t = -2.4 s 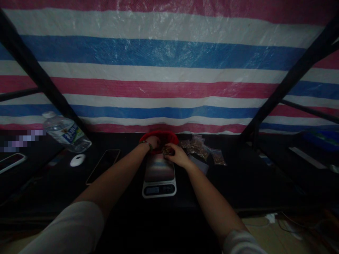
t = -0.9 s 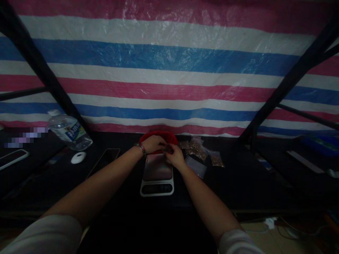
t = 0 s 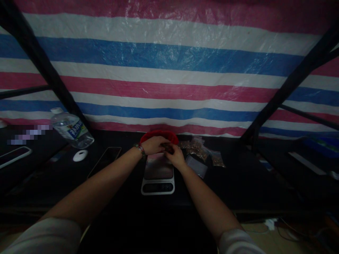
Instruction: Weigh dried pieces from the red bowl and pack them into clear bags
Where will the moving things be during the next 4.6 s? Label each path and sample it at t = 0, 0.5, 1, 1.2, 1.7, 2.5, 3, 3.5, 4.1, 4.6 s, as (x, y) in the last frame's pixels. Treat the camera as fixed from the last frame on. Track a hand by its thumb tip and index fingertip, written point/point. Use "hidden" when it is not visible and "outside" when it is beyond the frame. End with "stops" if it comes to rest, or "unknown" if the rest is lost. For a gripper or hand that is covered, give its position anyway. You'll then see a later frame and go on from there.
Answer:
small clear cup: (168, 150) (168, 149) (168, 149) (168, 150) (166, 149) (164, 156) stops
clear zip bag: (197, 167) (197, 167) (197, 167) (197, 167) (197, 167) (197, 167) (197, 167) (197, 167) (191, 163) (195, 156)
left hand: (165, 149)/(171, 145) (164, 151)/(172, 141) (165, 150)/(173, 144) (164, 150)/(173, 143) (160, 150)/(167, 141) (159, 156)/(162, 153) (162, 156)/(164, 152) (160, 154)/(162, 149) (150, 146)/(153, 146) (149, 149)/(153, 146)
right hand: (165, 152)/(166, 145) (165, 152)/(166, 145) (165, 152)/(166, 145) (164, 152)/(166, 145) (164, 153)/(165, 145) (163, 161)/(160, 154) (163, 163)/(162, 152) (175, 144)/(171, 144) (189, 169)/(187, 165) (190, 154)/(187, 151)

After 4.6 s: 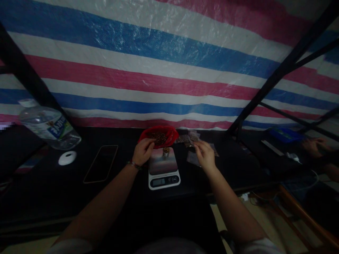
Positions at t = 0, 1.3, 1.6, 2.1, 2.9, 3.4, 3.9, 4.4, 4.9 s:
clear zip bag: (204, 147) (156, 157) (159, 155) (155, 166) (147, 162) (144, 165) (147, 150) (134, 139) (133, 140)
left hand: (154, 144)/(156, 141) (155, 157)/(157, 140) (154, 155)/(154, 147) (157, 172)/(156, 177) (144, 165)/(144, 171) (150, 176)/(150, 154) (153, 158)/(154, 142) (142, 143)/(139, 133) (143, 144)/(140, 135)
right hand: (194, 147)/(191, 144) (161, 157)/(159, 159) (162, 161)/(161, 164) (153, 170)/(155, 171) (153, 162)/(147, 165) (150, 167)/(142, 167) (148, 155)/(148, 152) (158, 138)/(153, 136) (157, 138)/(154, 137)

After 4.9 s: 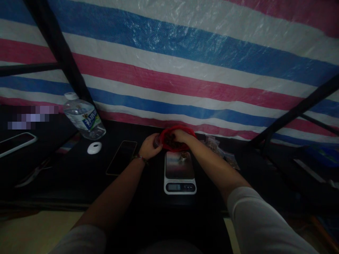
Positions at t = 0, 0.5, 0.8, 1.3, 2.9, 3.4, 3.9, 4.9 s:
clear zip bag: (157, 142) (156, 142) (156, 143) (156, 144) (155, 143) (156, 144) (160, 146) (163, 148)
left hand: (162, 145)/(160, 135) (162, 145)/(160, 137) (161, 146)/(160, 138) (161, 146)/(160, 139) (161, 147)/(161, 140) (162, 147)/(161, 139) (165, 150)/(165, 141) (170, 154)/(169, 142)

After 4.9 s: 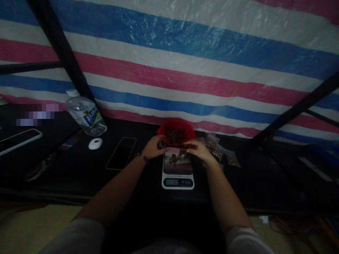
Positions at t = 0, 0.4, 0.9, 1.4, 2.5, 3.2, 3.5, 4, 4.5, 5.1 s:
small clear cup: (183, 151) (183, 148) (177, 147) (177, 147) (196, 144) hidden hidden hidden hidden hidden
clear zip bag: (162, 144) (165, 146) (169, 148) (169, 148) (160, 141) (162, 143) stops
handful of brown dried pieces: (174, 159) (174, 159) (174, 159) (174, 159) (174, 159) (174, 158) (177, 151) (164, 144) hidden hidden
left hand: (168, 149)/(167, 138) (171, 152)/(170, 139) (175, 155)/(174, 143) (174, 154)/(173, 143) (167, 143)/(162, 131) (168, 147)/(166, 134) (169, 150)/(169, 137) (166, 151)/(169, 137) (168, 147)/(165, 133) (169, 149)/(167, 134)
right hand: (186, 151)/(183, 145) (182, 153)/(179, 145) (175, 153)/(176, 144) (176, 151)/(173, 142) (195, 149)/(196, 146) (175, 159)/(173, 159) (175, 153)/(173, 154) (163, 148)/(159, 144) (170, 160)/(167, 156) (175, 155)/(170, 155)

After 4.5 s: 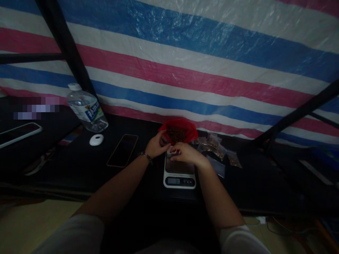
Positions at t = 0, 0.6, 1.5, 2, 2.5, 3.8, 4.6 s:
clear zip bag: (164, 140) (165, 142) (171, 141) (175, 145) (175, 149) (171, 158) (173, 156)
left hand: (170, 145)/(167, 131) (171, 147)/(169, 132) (170, 146)/(172, 139) (176, 153)/(176, 148) (175, 149)/(174, 151) (175, 147)/(175, 147) (174, 145)/(174, 146)
right hand: (173, 158)/(170, 154) (178, 154)/(173, 154) (179, 140)/(176, 140) (185, 141)/(184, 143) (183, 142)/(182, 141) (177, 146)/(176, 146) (182, 142)/(181, 146)

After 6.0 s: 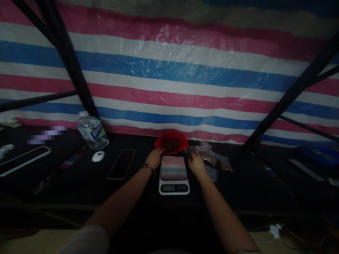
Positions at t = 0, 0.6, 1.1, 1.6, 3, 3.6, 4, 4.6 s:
red plastic bowl of dried pieces: (171, 143) (153, 159) (149, 157) (149, 154) stops
small clear cup: (189, 152) (189, 157) (189, 157) (188, 153) (173, 158) stops
handful of brown dried pieces: hidden hidden hidden hidden (157, 148) (168, 152) (171, 154) hidden
left hand: (160, 155)/(165, 149) (144, 178)/(147, 177) (155, 162)/(154, 155) (157, 155)/(155, 154) (156, 140)/(156, 145) (166, 146)/(168, 146) (171, 148)/(170, 147) (172, 145)/(181, 148)
right hand: (191, 159)/(190, 153) (189, 160)/(190, 151) (189, 160)/(189, 151) (186, 153)/(187, 146) (172, 162)/(173, 153) (170, 163)/(171, 157) (170, 162)/(173, 158) (170, 161)/(171, 153)

